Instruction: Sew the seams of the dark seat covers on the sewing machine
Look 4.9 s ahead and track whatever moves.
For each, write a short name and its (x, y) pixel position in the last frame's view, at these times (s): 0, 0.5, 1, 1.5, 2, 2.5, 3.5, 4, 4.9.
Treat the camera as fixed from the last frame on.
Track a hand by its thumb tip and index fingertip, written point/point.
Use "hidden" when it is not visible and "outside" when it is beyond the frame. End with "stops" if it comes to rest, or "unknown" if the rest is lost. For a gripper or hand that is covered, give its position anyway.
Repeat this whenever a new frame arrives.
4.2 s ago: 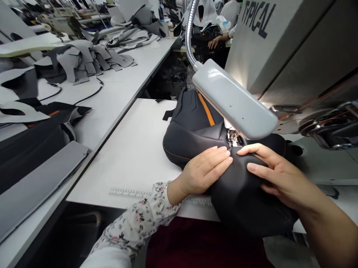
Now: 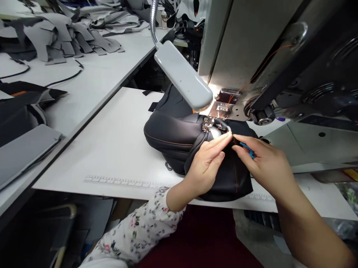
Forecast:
dark seat cover with orange stripe: (199, 143) (202, 149) (205, 147) (204, 153) (205, 155) (211, 157) (211, 151) (209, 148) (209, 148)
blue thread snips: (245, 148) (256, 156) (270, 165) (289, 177) stops
left hand: (223, 152)/(235, 136) (179, 181)/(189, 182) (181, 158)/(195, 173) (173, 119)/(168, 119) (193, 159)/(199, 158) (191, 160)/(196, 160) (187, 150)/(201, 147) (185, 158)/(202, 172) (177, 155)/(180, 163)

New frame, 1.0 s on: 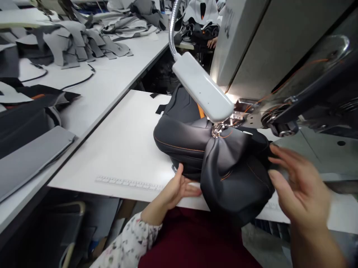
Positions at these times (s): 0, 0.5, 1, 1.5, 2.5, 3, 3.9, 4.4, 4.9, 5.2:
dark seat cover with orange stripe: (213, 153) (211, 158) (214, 161) (220, 164) (222, 158) (217, 154) (218, 154) (208, 148) (211, 151) (216, 158)
blue thread snips: (285, 176) (306, 191) stops
left hand: (189, 163)/(202, 178) (181, 123)/(176, 123) (203, 167)/(209, 165) (201, 168)/(205, 167) (198, 157)/(212, 155) (193, 163)/(209, 177) (186, 160)/(187, 168) (175, 111)/(178, 122) (205, 178)/(201, 182) (201, 176)/(204, 170)
right hand: (256, 169)/(263, 145) (236, 142)/(232, 140) (236, 167)/(224, 167) (241, 162)/(230, 162) unknown

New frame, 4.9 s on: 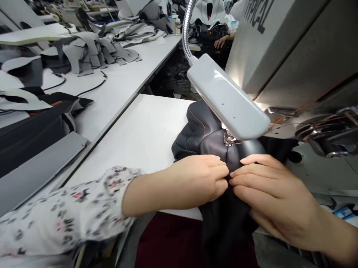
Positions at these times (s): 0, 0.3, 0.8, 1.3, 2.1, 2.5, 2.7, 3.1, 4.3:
dark seat cover with orange stripe: (224, 160) (229, 168) (229, 163) (231, 162) (229, 161) (235, 169) (225, 156) (229, 155) (223, 164)
left hand: (218, 193)/(213, 196) (214, 189)/(216, 182) (206, 180)/(208, 182) (208, 158)/(222, 163) (219, 194)/(231, 186) (217, 193)/(219, 192) (219, 189)/(231, 174) (219, 185)/(228, 175) (221, 160)/(224, 162)
right hand: (249, 194)/(233, 196) (260, 190)/(244, 190) (260, 183)/(242, 180) (262, 160)/(247, 158) (256, 189)/(237, 185) (278, 207)/(262, 208) (245, 201)/(233, 181) (244, 194)/(227, 182) (245, 164)/(231, 155)

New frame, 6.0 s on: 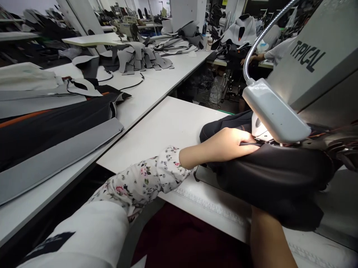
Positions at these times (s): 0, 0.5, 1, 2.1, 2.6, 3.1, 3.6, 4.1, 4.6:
dark seat cover with orange stripe: (260, 167) (265, 167) (254, 165) (249, 165) (253, 162) (238, 153) (233, 151) (237, 154) (232, 148)
left hand: (257, 148)/(255, 152) (252, 160)/(250, 160) (244, 163)/(242, 169) (251, 160)/(251, 164) (248, 161)/(252, 165) (241, 165)/(249, 167) (242, 165)/(249, 168) (243, 166)/(253, 167) (246, 166)/(257, 164)

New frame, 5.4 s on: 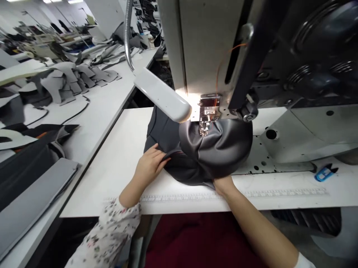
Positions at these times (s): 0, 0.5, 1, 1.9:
dark seat cover with orange stripe: (196, 145) (191, 153) (196, 149) (193, 139)
left hand: (169, 161)/(168, 161) (247, 198)/(211, 156) (248, 199)/(211, 151) (226, 168)/(221, 144)

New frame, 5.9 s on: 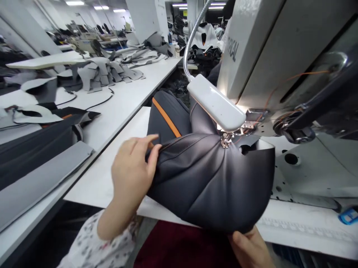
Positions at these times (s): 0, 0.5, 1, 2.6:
dark seat cover with orange stripe: (207, 164) (209, 159) (208, 154) hidden
left hand: (161, 142)/(160, 136) (229, 201)/(224, 166) (239, 217)/(223, 165) unknown

